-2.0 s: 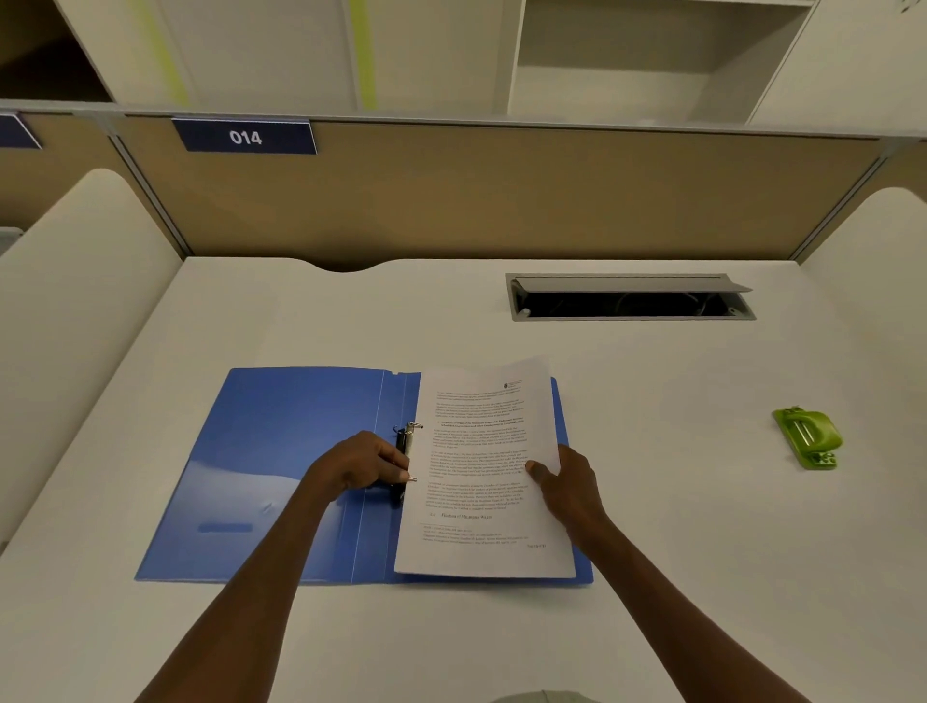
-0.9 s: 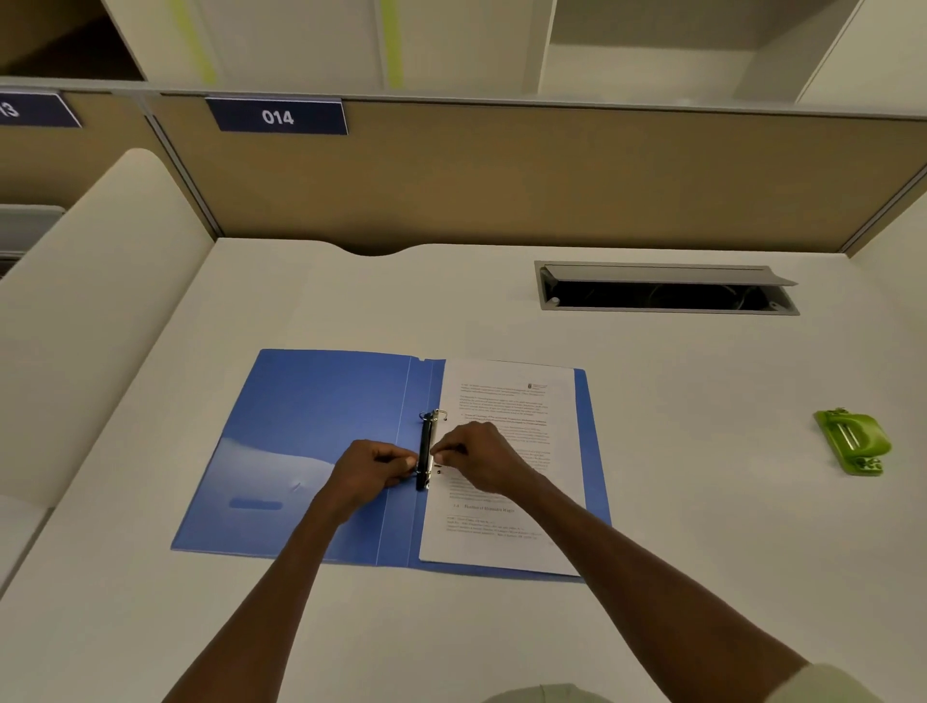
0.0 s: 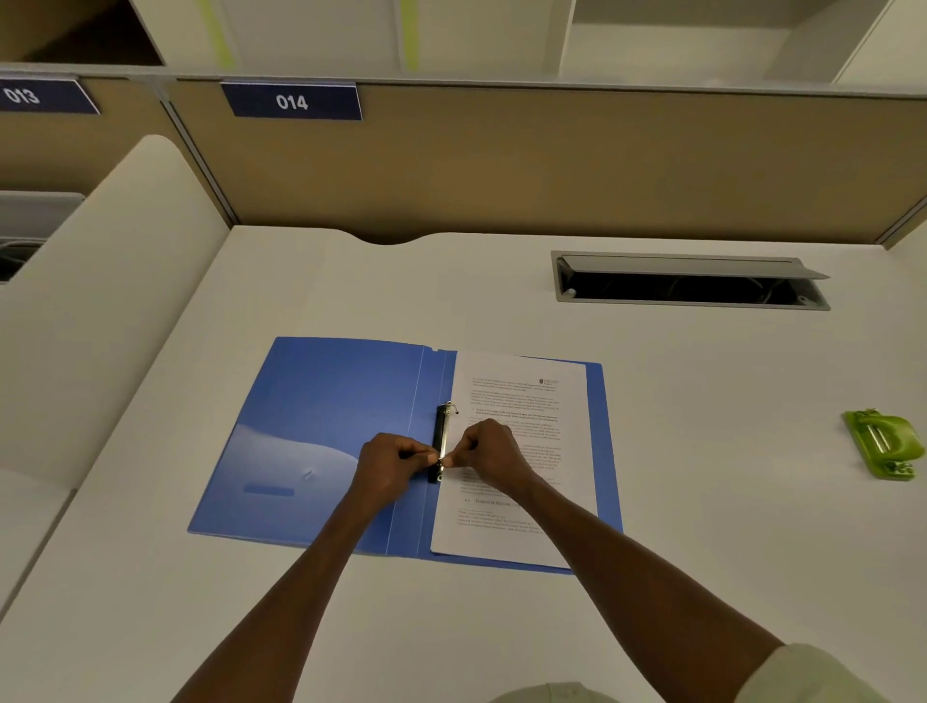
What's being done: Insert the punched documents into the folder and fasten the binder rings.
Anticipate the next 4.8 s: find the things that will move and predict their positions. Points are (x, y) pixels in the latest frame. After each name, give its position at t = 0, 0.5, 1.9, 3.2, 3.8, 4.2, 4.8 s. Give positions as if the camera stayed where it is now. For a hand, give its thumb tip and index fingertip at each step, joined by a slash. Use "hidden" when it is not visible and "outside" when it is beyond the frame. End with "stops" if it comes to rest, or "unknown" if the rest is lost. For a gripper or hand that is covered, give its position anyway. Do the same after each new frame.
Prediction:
stack of punched printed documents: (517, 455) (517, 455) (519, 452) (506, 456) (513, 457) (491, 455) (474, 459)
left hand: (431, 450)/(429, 450) (431, 458)/(428, 461) (464, 506)/(459, 498) (544, 475)/(540, 469) (534, 470)/(526, 456) (358, 420)/(354, 408) (398, 433)/(390, 424)
right hand: (443, 461)/(457, 462) (452, 465)/(463, 464) (555, 496)/(603, 497) (542, 496)/(553, 483) (549, 486)/(588, 444) (579, 499)/(584, 477) (572, 485)/(580, 469)

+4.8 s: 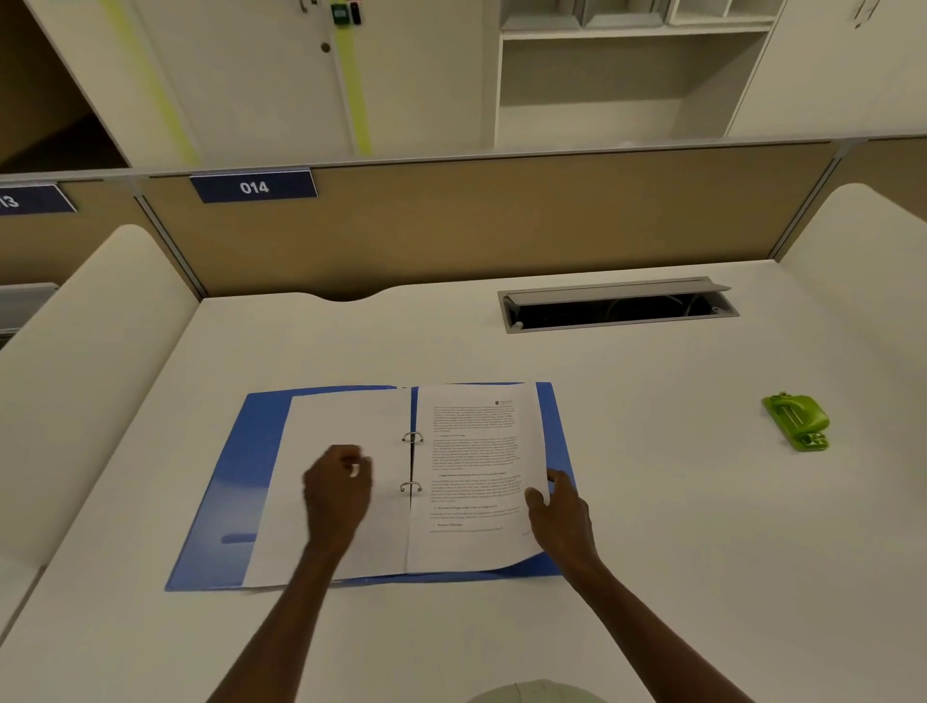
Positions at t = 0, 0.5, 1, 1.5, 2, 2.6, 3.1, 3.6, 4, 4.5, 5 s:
stack of punched printed documents: (442, 478) (427, 476) (427, 476) (421, 475) (410, 480) (404, 479) (402, 479) (408, 479) (412, 476) (403, 481) (389, 482)
left hand: (368, 461)/(360, 454) (515, 470)/(514, 468) (493, 474)/(491, 463) (325, 439)/(322, 433) (273, 490)/(255, 486) (515, 460)/(516, 470) (497, 465)/(503, 467) (455, 456)/(454, 451) (293, 463)/(289, 455) (330, 476)/(290, 470) (511, 452)/(495, 475)
right hand: (531, 488)/(538, 474) (520, 478)/(509, 459) (518, 482)/(521, 459) (529, 488)/(523, 489) (530, 485)/(524, 485) (496, 494)/(512, 457) (503, 486)/(503, 460) (515, 489)/(527, 476) (547, 505)/(532, 501) (534, 493)/(528, 489) (479, 497)/(503, 457)

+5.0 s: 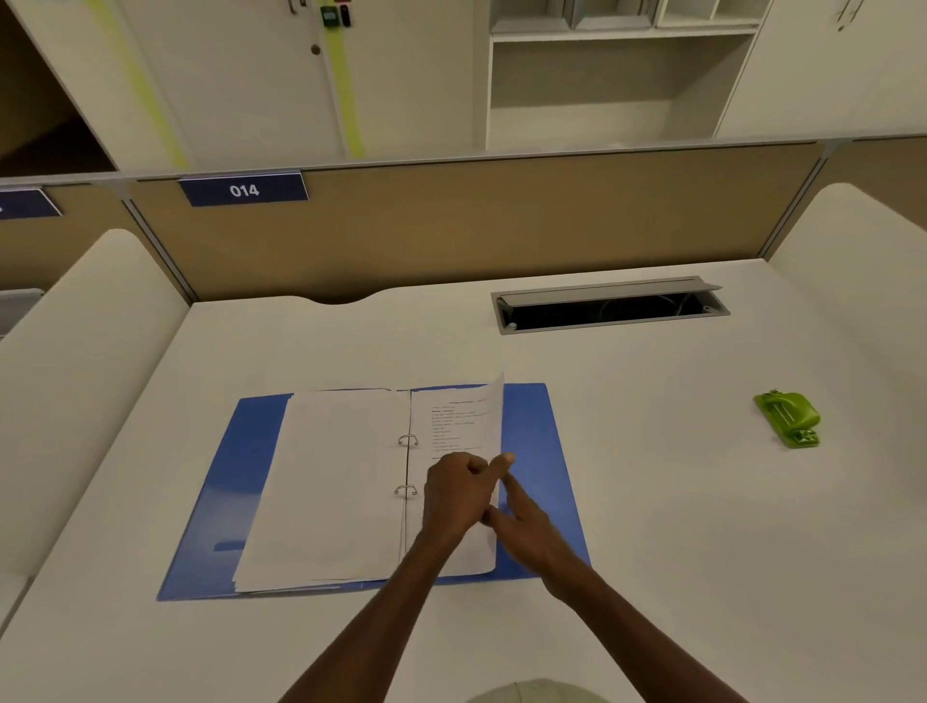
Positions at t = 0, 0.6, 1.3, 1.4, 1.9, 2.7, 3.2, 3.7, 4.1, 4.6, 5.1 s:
stack of punched printed documents: (384, 486) (354, 470) (343, 485) (344, 486) (355, 475) (481, 455) (490, 470) stops
left hand: (506, 454)/(490, 477) (322, 444)/(317, 456) (300, 460)/(267, 509) (301, 458)/(270, 509) (316, 437)/(302, 481) (423, 427)/(427, 437) (419, 467)/(418, 470) (415, 454)/(418, 461) (410, 424)/(404, 409) (383, 442)/(391, 441) (415, 457)/(403, 473)
right hand: (475, 499)/(498, 459) (480, 526)/(499, 491) (472, 542)/(489, 501) (471, 543)/(490, 501) (471, 550)/(491, 505) (527, 486)/(519, 496) (553, 492)/(562, 484) (551, 499)/(556, 480) (550, 488)/(552, 482) (561, 493)/(545, 469) (561, 490)/(555, 470)

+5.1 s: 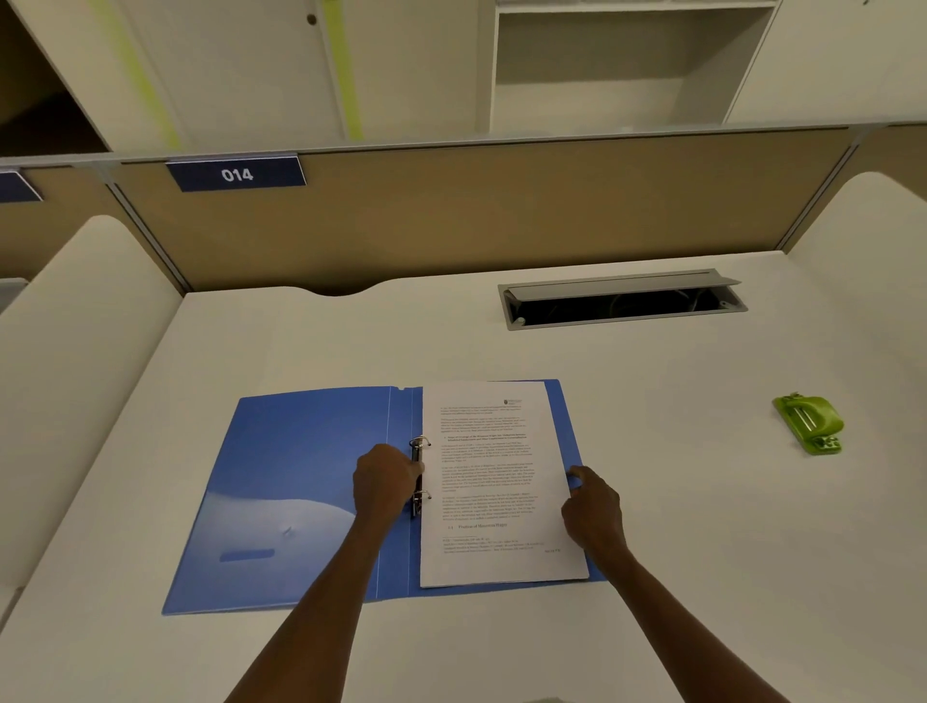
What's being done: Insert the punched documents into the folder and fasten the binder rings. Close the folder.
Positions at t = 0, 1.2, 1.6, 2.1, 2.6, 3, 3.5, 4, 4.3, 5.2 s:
left hand: (421, 462)/(408, 480) (425, 451)/(426, 471) (428, 466)/(428, 468) (426, 521)/(428, 476) (435, 512)/(426, 470) (430, 514)/(423, 468) (435, 520)/(424, 473) (437, 512)/(422, 476) (432, 522)/(432, 463) (293, 499)/(213, 504)
right hand: (573, 498)/(567, 476) (558, 486)/(558, 456) (462, 500)/(455, 462) (437, 513)/(429, 483) (433, 508)/(431, 479) (427, 503)/(423, 474) (446, 515)/(442, 498) (428, 525)/(438, 494) (426, 512)/(441, 472) (517, 547)/(538, 484)

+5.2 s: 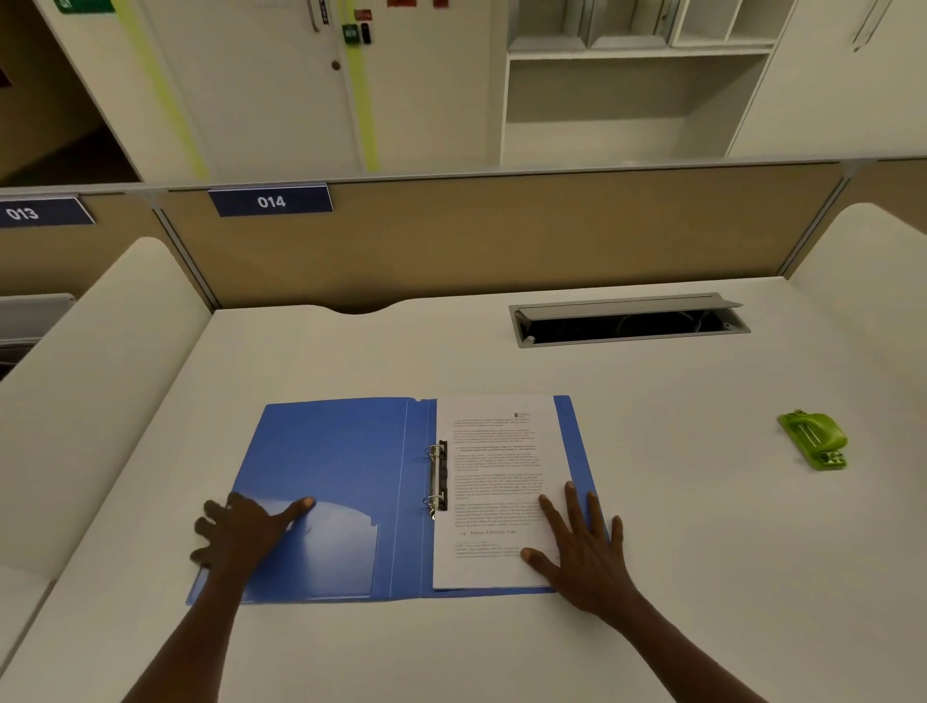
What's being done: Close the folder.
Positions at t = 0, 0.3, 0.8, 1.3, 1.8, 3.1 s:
blue ring binder folder: (406, 496) (400, 497) (398, 493) (436, 489) (510, 487) (505, 483)
left hand: (313, 502)/(236, 506) (294, 497)/(217, 517) (262, 432)/(225, 477) (390, 371)/(408, 389) (509, 519)/(472, 466) (491, 487)/(452, 468)
right hand: (529, 550)/(548, 493) (529, 556)/(547, 491) (529, 557)/(545, 493) (548, 512)/(564, 488) (604, 464)/(580, 469) (568, 502)/(580, 461)

